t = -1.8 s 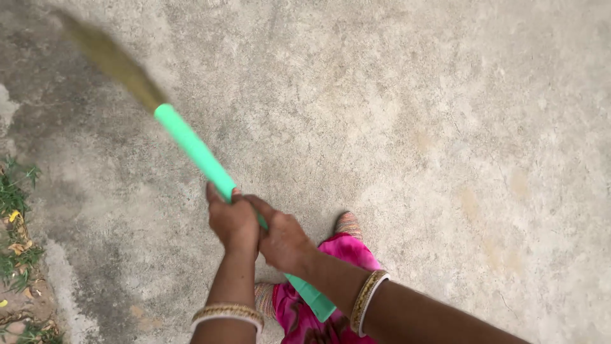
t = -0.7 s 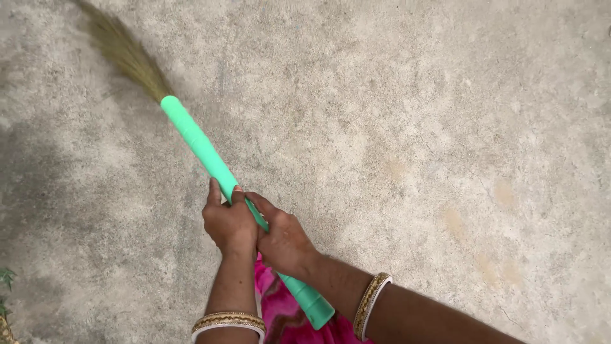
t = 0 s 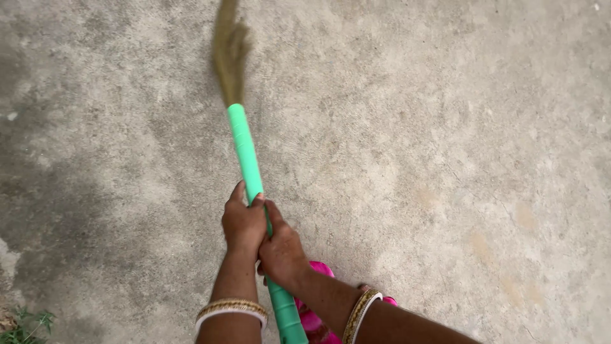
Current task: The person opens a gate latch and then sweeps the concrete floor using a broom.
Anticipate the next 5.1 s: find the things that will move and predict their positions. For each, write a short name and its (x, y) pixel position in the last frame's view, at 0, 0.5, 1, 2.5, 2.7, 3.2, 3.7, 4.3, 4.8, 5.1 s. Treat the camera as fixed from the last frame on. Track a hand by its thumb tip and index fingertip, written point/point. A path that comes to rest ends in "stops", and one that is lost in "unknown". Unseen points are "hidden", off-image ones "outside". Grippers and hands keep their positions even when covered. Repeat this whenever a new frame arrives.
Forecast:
grass broom with green handle: (246, 153) (79, 198) (167, 124) (99, 51) (75, 18) outside outside outside outside outside
left hand: (264, 195)/(247, 180) (146, 230)/(118, 234) (186, 163)/(171, 156) (149, 81)/(130, 93) (145, 69)/(119, 75) outside (48, 45)/(52, 64) outside (24, 49)/(30, 66) (38, 42)/(51, 60)
right hand: (261, 237)/(268, 200) (172, 259)/(158, 227) (172, 196)/(190, 168) (177, 96)/(162, 78) (172, 84)/(154, 60) (162, 21)/(185, 8) (57, 61)/(56, 46) outside (44, 72)/(45, 52) (45, 42)/(29, 19)

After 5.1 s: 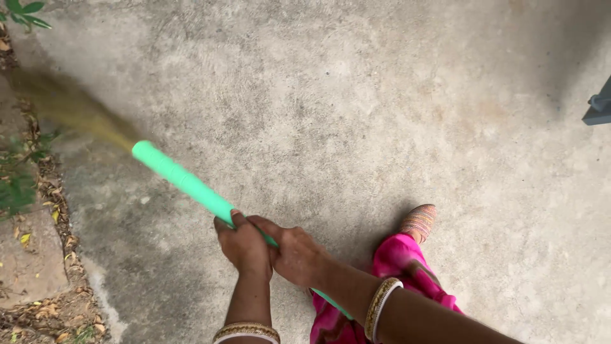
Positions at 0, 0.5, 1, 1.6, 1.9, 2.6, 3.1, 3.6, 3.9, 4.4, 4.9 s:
grass broom with green handle: (177, 175) (331, 106) (524, 65) (565, 54) outside outside outside outside outside outside outside
left hand: (233, 210)/(229, 209) (345, 146)/(319, 134) (505, 117)/(487, 96) (540, 100)/(522, 83) (600, 96)/(586, 75) (576, 32)/(554, 15) outside outside outside outside outside
right hand: (263, 249)/(247, 216) (363, 185)/(357, 161) (500, 135)/(494, 130) (575, 115)/(558, 111) (606, 115)/(601, 113) (597, 36)/(587, 40) outside outside outside outside outside

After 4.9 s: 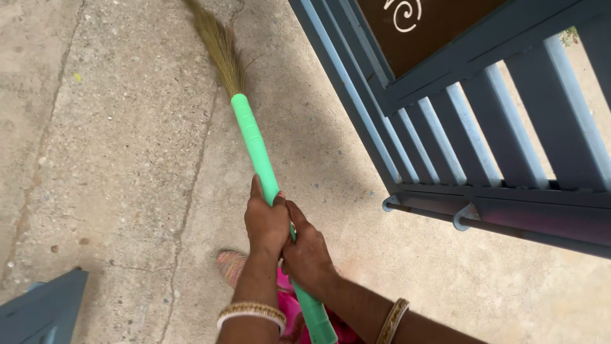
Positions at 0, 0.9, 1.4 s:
grass broom with green handle: (254, 141) (178, 90) (33, 78)
left hand: (280, 193)/(253, 175) (206, 140)/(184, 119) (96, 136)/(65, 129)
right hand: (285, 236)/(290, 202) (188, 168)/(209, 148) (95, 167)/(98, 134)

